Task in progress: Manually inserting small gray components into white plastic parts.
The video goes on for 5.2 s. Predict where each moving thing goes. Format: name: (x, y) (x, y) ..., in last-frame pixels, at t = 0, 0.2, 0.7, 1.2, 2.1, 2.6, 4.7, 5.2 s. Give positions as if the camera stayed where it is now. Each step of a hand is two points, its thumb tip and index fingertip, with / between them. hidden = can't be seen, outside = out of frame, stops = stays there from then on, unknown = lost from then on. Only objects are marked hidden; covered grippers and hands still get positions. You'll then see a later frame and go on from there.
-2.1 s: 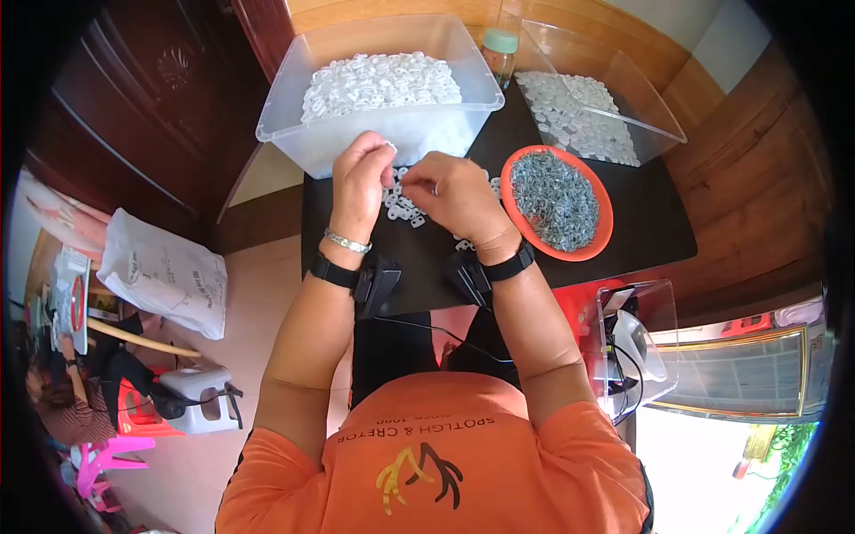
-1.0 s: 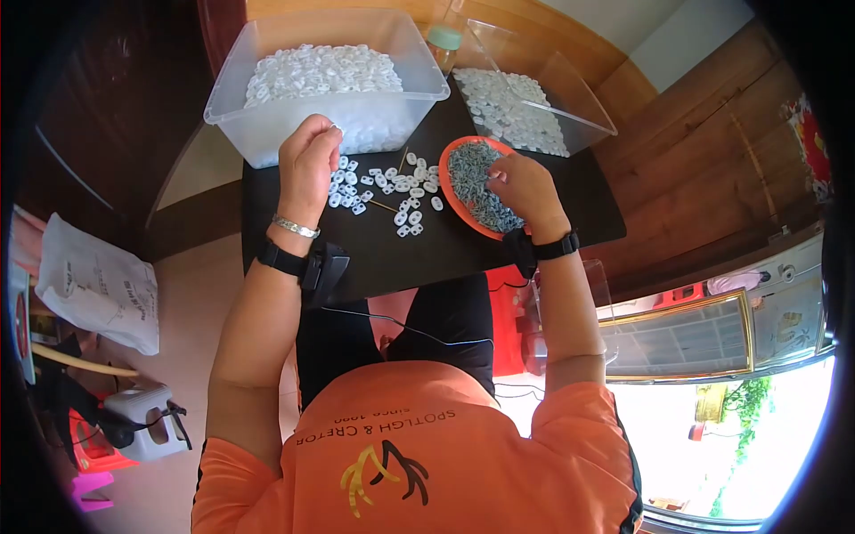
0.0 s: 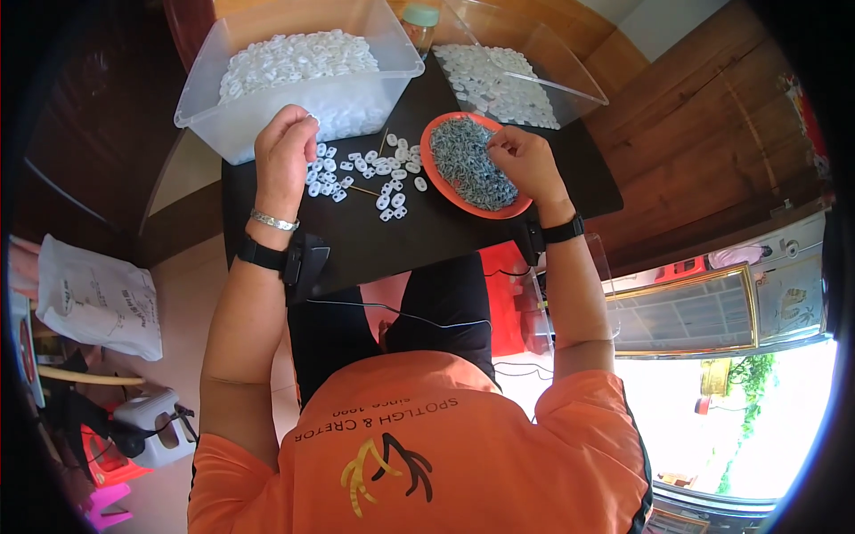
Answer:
small white plastic insert: (314, 117) (311, 116) (314, 116) (374, 175) (326, 231) (325, 241) stops
left hand: (313, 118)/(314, 133) (311, 117)/(314, 130) (312, 118)/(315, 128) (364, 176)/(370, 192) (322, 231)/(325, 242) (322, 241)/(326, 251) stops
right hand: (494, 149)/(495, 149) (494, 147)/(498, 150) (488, 139)/(488, 147) (471, 163)/(462, 176) (495, 171)/(495, 154) (474, 167)/(475, 162) (474, 152)/(475, 153) (503, 144)/(500, 179)

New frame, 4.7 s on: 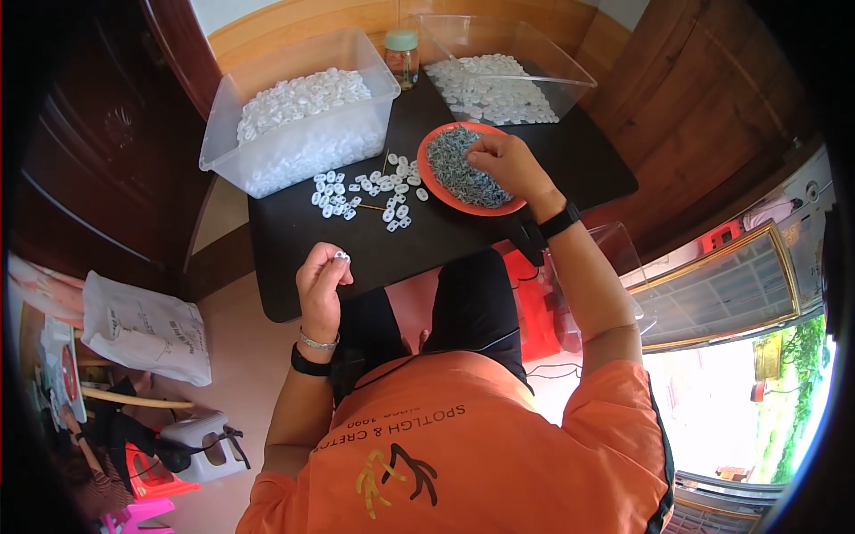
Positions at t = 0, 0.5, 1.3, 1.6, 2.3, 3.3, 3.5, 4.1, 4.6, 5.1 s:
small white plastic insert: (342, 256) (340, 259) (363, 276) (373, 283) (375, 289) (370, 289) (370, 293) (335, 275) (334, 278) (343, 283)
white oval two-hole plastic shell: (389, 214) (389, 214) (389, 214) (389, 214) (389, 214) (389, 214) (389, 214) (389, 214) (373, 197) (361, 271)
small gray metal spring: hidden hidden (416, 237) (406, 259) (381, 285) (373, 287) (371, 289) (337, 270) (337, 272) (346, 276)
left hand: (339, 259)/(344, 266) (338, 262)/(343, 269) (362, 278)/(368, 284) (371, 283)/(377, 292) (373, 290)/(377, 298) (373, 294)/(374, 303) (372, 296)/(371, 306) (331, 276)/(339, 289) (329, 280)/(339, 289) (334, 286)/(347, 288)
right hand: (470, 158)/(472, 159) (475, 142)/(481, 176) (432, 228)/(420, 232) (418, 245)/(411, 252) (386, 281)/(389, 285) (382, 287)/(388, 287) (379, 290)/(385, 288) (397, 210)/(387, 205) (379, 208)/(375, 195) (369, 265)/(355, 258)

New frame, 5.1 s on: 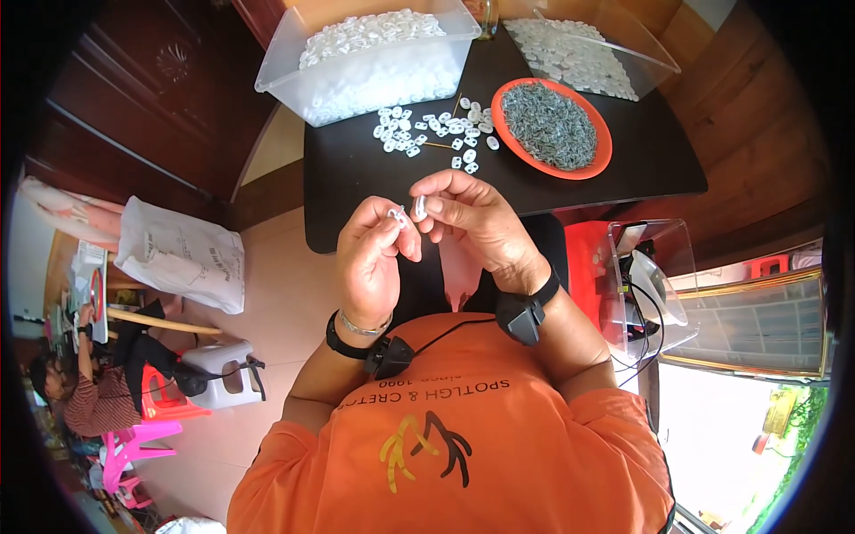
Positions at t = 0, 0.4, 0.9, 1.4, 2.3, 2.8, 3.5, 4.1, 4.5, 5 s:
small white plastic insert: (398, 216) (403, 217) (395, 215) (410, 222) (411, 225) (413, 226) (414, 225) (412, 226) (416, 225) (422, 228)
small gray metal spring: (402, 210) (409, 210) (397, 209) (416, 214) (417, 219) (418, 221) (418, 220) hidden hidden hidden
left hand: (388, 218)/(402, 223) (396, 217)/(407, 226) (382, 217)/(397, 223) (404, 220)/(413, 232) (407, 222)/(413, 236) (406, 227)/(412, 238) (410, 226)/(416, 239) (408, 224)/(414, 239) (406, 224)/(419, 232) (411, 226)/(422, 237)
right hand: (429, 202)/(415, 192) (439, 206)/(426, 187) (421, 232)/(409, 221) (436, 204)/(425, 194) (433, 213)/(428, 202) (433, 215)/(428, 204) (431, 218)/(427, 208) (428, 221)/(422, 213) (420, 239)/(421, 215) (426, 241)/(427, 213)

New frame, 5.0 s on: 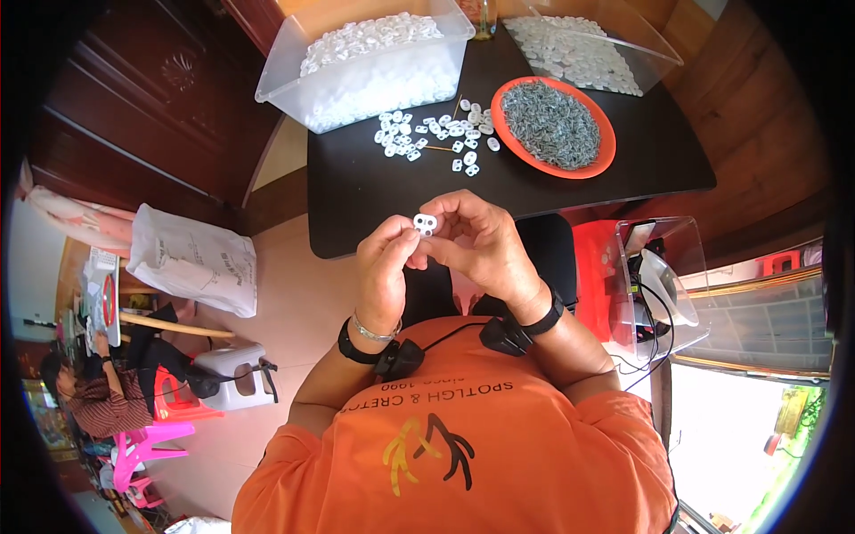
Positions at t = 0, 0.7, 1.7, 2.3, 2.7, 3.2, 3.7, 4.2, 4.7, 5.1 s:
small white plastic insert: (422, 231) (423, 253) (413, 268) (401, 272) (401, 273) (403, 271) (405, 266) (407, 268) (411, 264) (415, 245)
white oval two-hole plastic shell: (425, 222) (424, 244) (415, 259) (404, 265) (403, 266) (404, 263) (406, 259) (408, 262) (412, 260) (414, 243)
left hand: (411, 230)/(423, 241) (415, 264)/(411, 227) (418, 279)/(406, 237) (404, 286)/(395, 243) (401, 286)/(394, 243) (400, 284)/(394, 240) (399, 279)/(397, 237) (402, 280)/(398, 239) (405, 273)/(403, 244) (408, 249)/(409, 233)
right hand: (426, 245)/(427, 216) (432, 266)/(423, 232) (427, 275)/(414, 248) (415, 284)/(400, 256) (416, 287)/(401, 260) (417, 287)/(402, 258) (413, 281)/(403, 252) (417, 282)/(404, 258) (421, 277)/(410, 257) (422, 255)/(412, 235)

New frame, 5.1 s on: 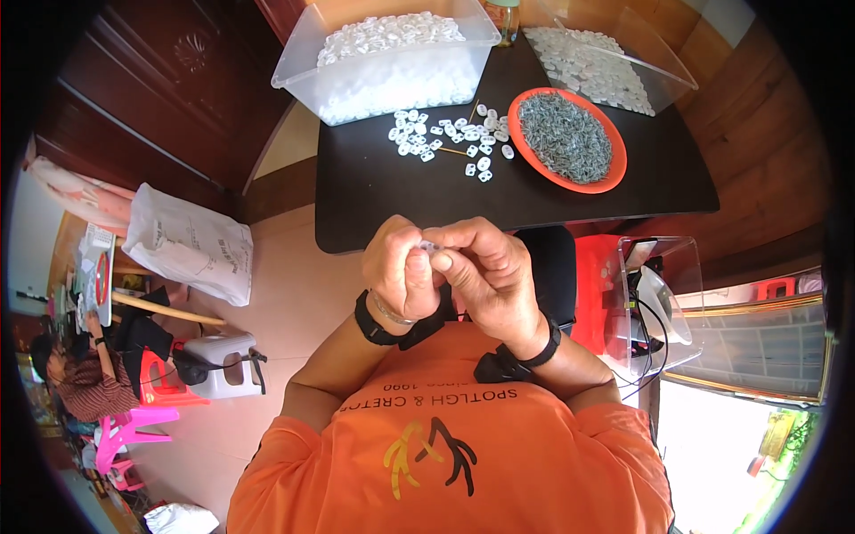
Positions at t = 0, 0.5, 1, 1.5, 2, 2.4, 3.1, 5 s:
small white plastic insert: (436, 129) (436, 129) (436, 129) (436, 129) (436, 129) hidden hidden (439, 224)
left hand: (421, 252)/(421, 235) (414, 260)/(421, 229) (413, 246)/(423, 235) (409, 231)/(409, 230) (389, 199)/(393, 204) (391, 202)/(392, 209) (401, 192)/(399, 198) (428, 219)/(433, 229)
right hand: (435, 259)/(426, 238) (441, 263)/(428, 231) (446, 251)/(430, 232) (593, 48)/(596, 29) (477, 125)/(473, 120) (449, 129)/(453, 128) (505, 116)/(506, 127) (442, 229)/(447, 224)

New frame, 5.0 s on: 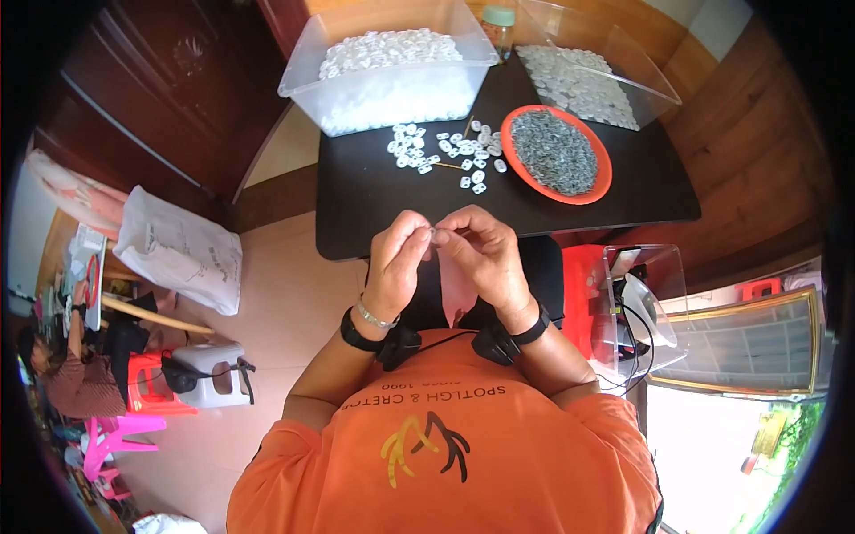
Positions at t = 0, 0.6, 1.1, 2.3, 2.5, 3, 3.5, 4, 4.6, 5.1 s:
small white plastic insert: (433, 234) (435, 237) (429, 232) (380, 218) (385, 216) (433, 221) (442, 231) (444, 235) (434, 240) (365, 206)
small gray metal spring: hidden hidden hidden hidden hidden (473, 200) (452, 227) (449, 230) (438, 237) (371, 197)
left hand: (424, 228)/(428, 238) (426, 232)/(436, 252) (424, 233)/(429, 244) (374, 215)/(381, 225) (380, 213)/(389, 224) (431, 219)/(433, 230) (440, 231)/(439, 241) (439, 237)/(438, 243) (432, 241)/(430, 249) (364, 206)/(374, 216)
right hand: (437, 237)/(441, 233) (445, 240)/(446, 234) (440, 246)/(440, 233) (554, 140)/(555, 135) (554, 147)/(555, 143) (488, 199)/(488, 198) (466, 227)/(466, 224) (463, 232)/(464, 227) (452, 238)/(450, 235) (420, 146)/(419, 142)

